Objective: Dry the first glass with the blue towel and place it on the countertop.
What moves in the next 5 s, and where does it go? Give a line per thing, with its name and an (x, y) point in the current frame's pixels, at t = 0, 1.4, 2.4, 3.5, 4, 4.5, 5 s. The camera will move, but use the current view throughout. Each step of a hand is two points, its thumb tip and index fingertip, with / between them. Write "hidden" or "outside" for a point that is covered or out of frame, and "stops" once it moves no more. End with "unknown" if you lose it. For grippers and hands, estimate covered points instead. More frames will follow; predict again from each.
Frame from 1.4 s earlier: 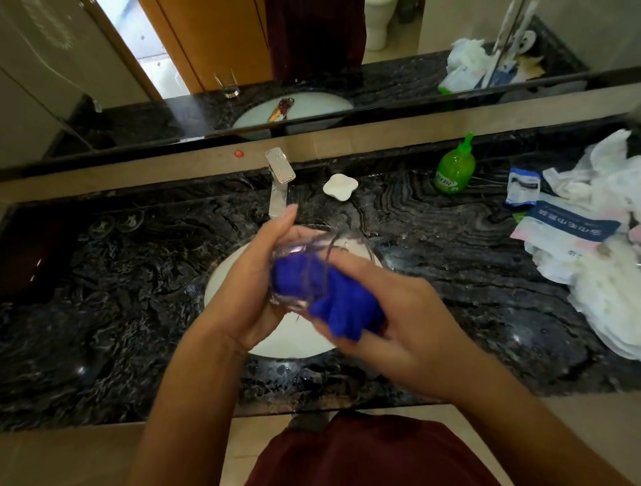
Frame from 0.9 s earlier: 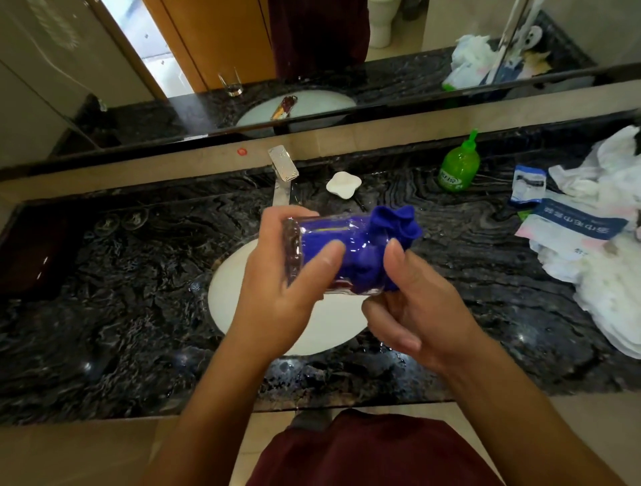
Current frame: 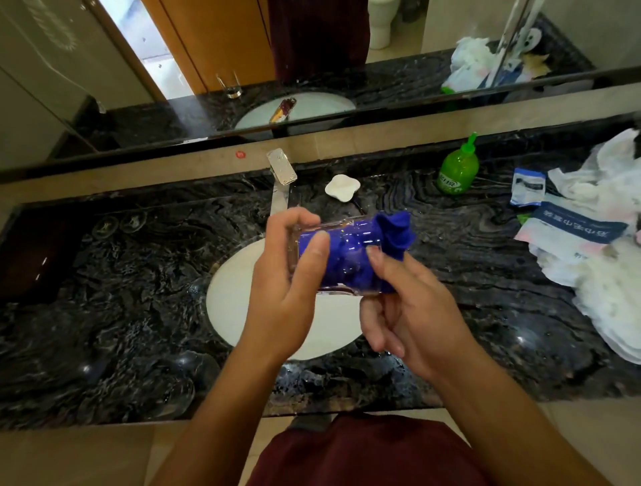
faceted clear glass tumbler: (338, 257) (318, 276) (350, 281) (386, 285) (378, 318) (372, 293) (339, 258)
blue towel: (366, 251) (408, 265) (370, 226) (357, 235) (386, 252) (445, 259) (347, 299)
left hand: (321, 239)/(322, 225) (298, 238)/(329, 256) (336, 252)/(368, 266) (322, 262)/(327, 257) (412, 316)/(380, 289) (373, 285)/(359, 304) (339, 261)/(351, 270)
right hand: (372, 251)/(351, 260) (424, 259)/(409, 261) (395, 233)/(385, 220) (421, 254)/(368, 233) (391, 260)/(362, 244) (460, 214)/(437, 225) (308, 315)/(313, 263)

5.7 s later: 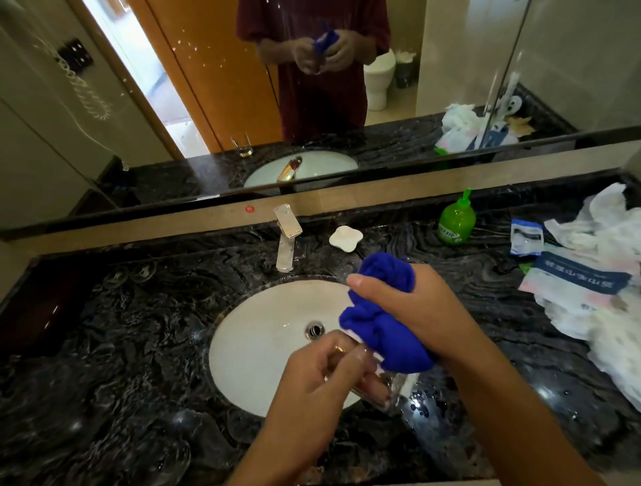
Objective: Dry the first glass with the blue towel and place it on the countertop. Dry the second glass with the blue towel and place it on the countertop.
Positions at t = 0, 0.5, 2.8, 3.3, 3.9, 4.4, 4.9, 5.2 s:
faceted clear glass tumbler: (379, 381) (386, 370) (253, 348) (147, 416) (64, 412) (55, 429) (61, 441) (61, 441)
blue towel: (386, 313) (408, 313) hidden hidden (196, 369) (153, 387) (151, 397) (150, 403)
left hand: (366, 343)/(375, 366) (364, 337)/(365, 369) (238, 335)/(256, 348) (121, 417)/(136, 414) (58, 421)/(68, 418) (55, 443)/(47, 445) (61, 461)/(54, 457) (63, 459)/(55, 460)
right hand: (348, 281)/(380, 306) (411, 273)/(360, 282) unknown

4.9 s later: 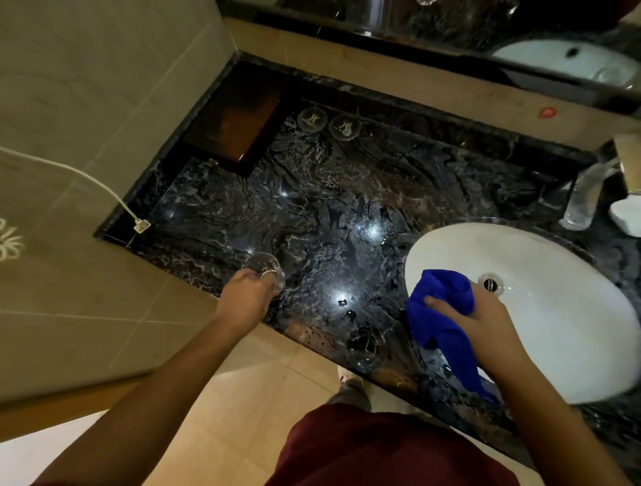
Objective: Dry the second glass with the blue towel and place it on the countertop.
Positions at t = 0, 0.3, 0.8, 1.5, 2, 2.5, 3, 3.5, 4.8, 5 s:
smooth clear glass tumbler: (367, 348) (367, 348) (367, 348) (367, 348) (364, 346) (437, 311) outside outside outside outside
blue towel: (446, 323) (435, 325) (441, 322) (462, 335) (467, 338) (542, 343) outside outside outside outside
left hand: (270, 295)/(266, 289) (270, 294)/(265, 292) (300, 299)/(293, 266) (365, 377)/(364, 360) (368, 367)/(366, 365) (442, 321)/(443, 319) outside outside outside outside
right hand: (426, 295)/(436, 295) (430, 301)/(435, 294) (436, 299)/(442, 296) (459, 312)/(466, 313) (463, 315)/(469, 315) (566, 310)/(564, 308) outside outside outside outside

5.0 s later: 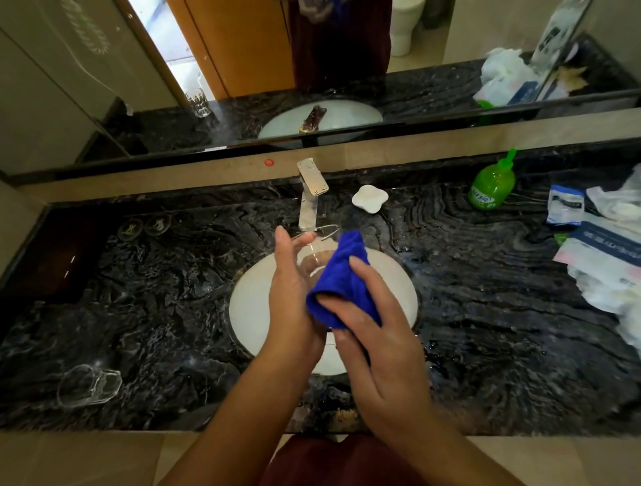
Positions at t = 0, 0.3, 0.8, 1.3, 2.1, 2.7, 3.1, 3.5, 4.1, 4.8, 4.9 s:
smooth clear glass tumbler: (320, 263) (343, 288) (332, 287) (315, 265) (364, 293) (378, 280) (373, 244) (393, 253) (432, 271) (381, 279) (374, 280)
blue towel: (344, 284) (367, 245) (357, 264) (364, 309) (402, 284) (396, 281) (427, 260) (400, 287) (430, 219) (373, 228) (356, 238)
left hand: (291, 229)/(321, 242) (312, 241)/(348, 247) (297, 242)/(335, 248) (265, 233)/(308, 233) (349, 246)/(360, 275) (331, 244)/(374, 258) (329, 236)/(371, 234) (331, 231)/(375, 242) (380, 253)/(425, 269) (330, 241)/(375, 229) (288, 242)/(357, 232)
right hand: (338, 324)/(320, 291) (367, 262)/(351, 225) (354, 284)/(338, 247) (351, 312)/(355, 261) (361, 329)/(379, 256) (426, 255)/(381, 228) (424, 280)/(432, 229) (450, 241)/(384, 230) (466, 201)/(442, 210) (352, 290)/(326, 265) (336, 296)/(313, 273)

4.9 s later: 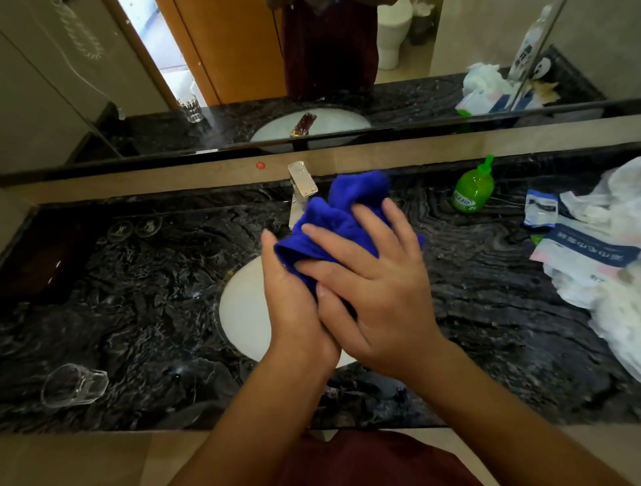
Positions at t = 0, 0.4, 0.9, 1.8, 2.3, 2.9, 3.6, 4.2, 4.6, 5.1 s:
smooth clear glass tumbler: (358, 265) (333, 270) (323, 227) (352, 309) (351, 329) (380, 315) (375, 279) (330, 306) (330, 307) (335, 304)
blue towel: (340, 225) (334, 237) (367, 238) (371, 316) (358, 304) (391, 353) (375, 308) (418, 276) (377, 299) (374, 309)
left hand: (278, 231)/(342, 222) (286, 219)/(342, 213) (283, 221)/(321, 229) (365, 241)/(354, 292) (328, 244)/(338, 306) (378, 240)/(383, 296) (392, 311)/(355, 263) (302, 268)/(329, 277) (313, 274)/(340, 288) (315, 271)/(349, 284)
right hand: (322, 278)/(300, 259) (323, 220)/(301, 213) (362, 250)/(358, 216) (357, 274)/(347, 247) (361, 314)/(337, 305) (384, 290)/(358, 302) (373, 279)/(374, 259) (436, 244)/(417, 235) (368, 292)/(362, 283) (372, 299)/(371, 265)

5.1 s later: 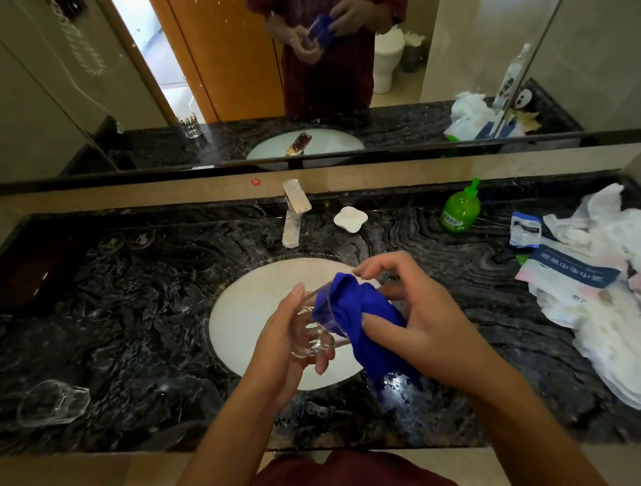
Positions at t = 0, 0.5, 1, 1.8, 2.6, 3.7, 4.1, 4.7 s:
smooth clear glass tumbler: (325, 321) (310, 315) (331, 332) (329, 345) (340, 324) (351, 334) (357, 328) (347, 335)
blue towel: (363, 326) (338, 329) (356, 351) (318, 342) (372, 345) (368, 352) (379, 346) (356, 330)
left hand: (306, 287)/(339, 301) (291, 280)/(310, 300) (315, 295)/(325, 296) (323, 296)/(336, 325) (329, 301)/(336, 288) (334, 290)/(351, 298) (340, 291)/(357, 286) (330, 296)/(356, 324)
right hand: (361, 316)/(360, 282) (354, 327)/(321, 301) (340, 321)/(321, 323) (353, 371)/(314, 360) (349, 316)/(344, 329) (362, 346)/(342, 305) (381, 347)/(359, 310) (380, 350)/(347, 345)

